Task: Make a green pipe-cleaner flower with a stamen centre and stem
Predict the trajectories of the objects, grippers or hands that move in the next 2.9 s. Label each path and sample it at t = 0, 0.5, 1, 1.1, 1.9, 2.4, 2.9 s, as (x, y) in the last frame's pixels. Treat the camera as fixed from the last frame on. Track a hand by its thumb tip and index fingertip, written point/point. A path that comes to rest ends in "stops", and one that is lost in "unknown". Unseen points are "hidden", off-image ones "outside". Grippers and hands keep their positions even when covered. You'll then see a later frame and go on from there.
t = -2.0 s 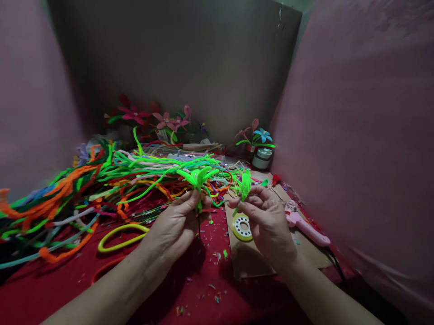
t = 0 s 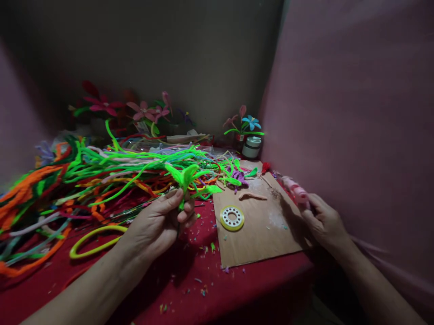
pink hot glue gun: (297, 194) (265, 220) (252, 216) (252, 216) (250, 216) (247, 216) (246, 218)
right hand: (300, 205)/(293, 199) (254, 242)/(249, 211) (245, 232)/(237, 217) (246, 233)/(238, 214) (244, 231)/(237, 209) (240, 231)/(234, 201) (239, 231)/(233, 203)

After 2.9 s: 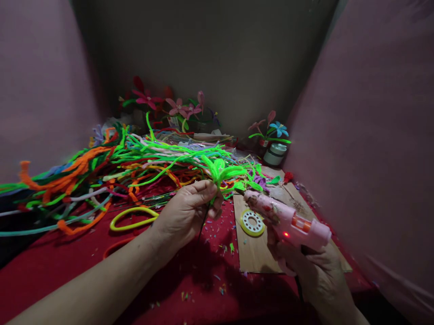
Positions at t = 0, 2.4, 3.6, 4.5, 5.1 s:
green pipe-cleaner flower with stem: (218, 172) (219, 173) (219, 171) (228, 184) (233, 189)
green pipe-cleaner petal: (239, 186) (239, 186) (239, 186) (264, 187) (286, 209)
pink hot glue gun: (288, 223) hidden (308, 217) (324, 229) (324, 229)
left hand: (220, 187)/(216, 199) (221, 188)/(220, 195) (223, 187)/(218, 195) (233, 201)/(236, 210) (235, 206)/(232, 215)

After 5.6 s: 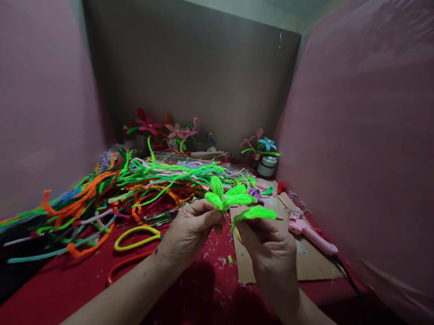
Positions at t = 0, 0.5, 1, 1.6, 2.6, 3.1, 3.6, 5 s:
green pipe-cleaner flower with stem: (223, 198) (225, 200) (226, 201) (226, 201) (230, 201) (229, 202) (222, 201) (225, 187)
green pipe-cleaner petal: (256, 213) (245, 210) (242, 213) (238, 210) (244, 209) (240, 212) hidden hidden
left hand: (225, 212)/(222, 216) (223, 216)/(220, 217) (224, 217)/(215, 220) (223, 219)/(217, 221) (227, 220)/(224, 222) (226, 221)/(216, 221) (211, 211)/(217, 198) (228, 198)/(224, 206)
right hand: (238, 223)/(237, 220) (227, 222)/(224, 217) (227, 223)/(223, 220) (226, 220)/(220, 220) (224, 223)/(232, 227) (222, 218)/(226, 228) unknown

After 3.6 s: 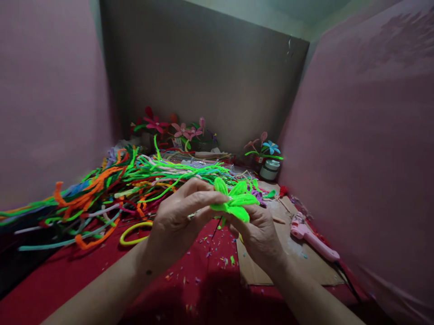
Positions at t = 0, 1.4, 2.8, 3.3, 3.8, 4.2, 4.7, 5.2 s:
green pipe-cleaner flower with stem: (231, 200) (232, 187) (226, 194) (226, 194) (225, 199) (224, 197) (221, 204) (219, 206)
left hand: (220, 209)/(227, 196) (236, 198)/(232, 206) (227, 203)/(219, 217) (222, 211)/(227, 208) (199, 184)/(204, 178) (222, 211)/(227, 203) (222, 218)/(220, 211) (222, 219)/(218, 209)

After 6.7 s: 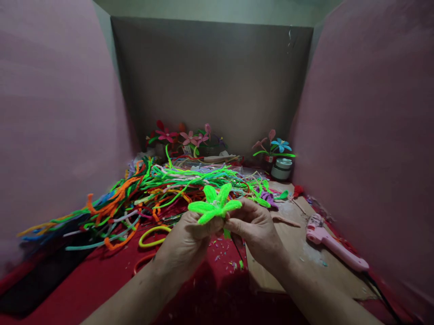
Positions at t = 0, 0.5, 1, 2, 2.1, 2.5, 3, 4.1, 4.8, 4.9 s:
green pipe-cleaner flower with stem: (216, 206) (226, 224) (223, 227) (216, 199) (216, 198) (208, 194) (208, 194) (219, 204) stops
yellow tape roll with white core: hidden hidden hidden (253, 225) (248, 222) (232, 219) hidden hidden hidden hidden
left hand: (228, 219)/(228, 213) (227, 230)/(231, 232) (225, 234)/(229, 236) (221, 209)/(225, 204) (222, 210)/(228, 204) (213, 205)/(215, 202) (214, 207)/(215, 205) (226, 215)/(228, 212) (224, 219)/(224, 220) (225, 216)/(222, 217)
right hand: (224, 224)/(228, 219) (228, 225)/(232, 223) (223, 232)/(229, 228) (253, 235)/(247, 207) (246, 232)/(240, 205) (227, 225)/(220, 208) (225, 216)/(221, 222) (222, 210)/(224, 217) (219, 214)/(213, 212) (220, 213)/(215, 211)

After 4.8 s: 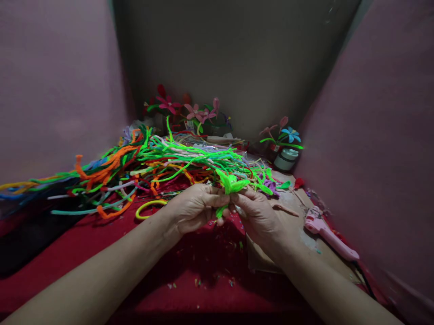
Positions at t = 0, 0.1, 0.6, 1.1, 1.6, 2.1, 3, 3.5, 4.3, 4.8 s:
green pipe-cleaner flower with stem: (229, 185) (231, 184) (237, 178) (236, 179) (239, 178) (244, 181) (241, 186) (240, 184) (242, 186) (237, 182)
yellow tape roll with white core: hidden hidden (238, 209) (238, 209) (238, 209) (239, 208) (243, 210) (246, 211) (250, 213) (243, 209)
left hand: (235, 199)/(233, 200) (236, 196)/(231, 198) (232, 200)/(239, 189) (227, 193)/(232, 188) (231, 191)/(232, 189) (233, 193)/(234, 194) (235, 197)/(234, 204) (234, 195)/(233, 201) (235, 203)/(230, 208) (229, 198)/(229, 205)
right hand: (230, 194)/(220, 191) (230, 193)/(223, 191) (233, 188)/(234, 191) (232, 186)/(231, 185) (232, 191)/(232, 192) (235, 191)/(235, 182) (235, 200)/(239, 201) (235, 193)/(232, 193) (237, 201)/(242, 197) (235, 192)/(233, 188)

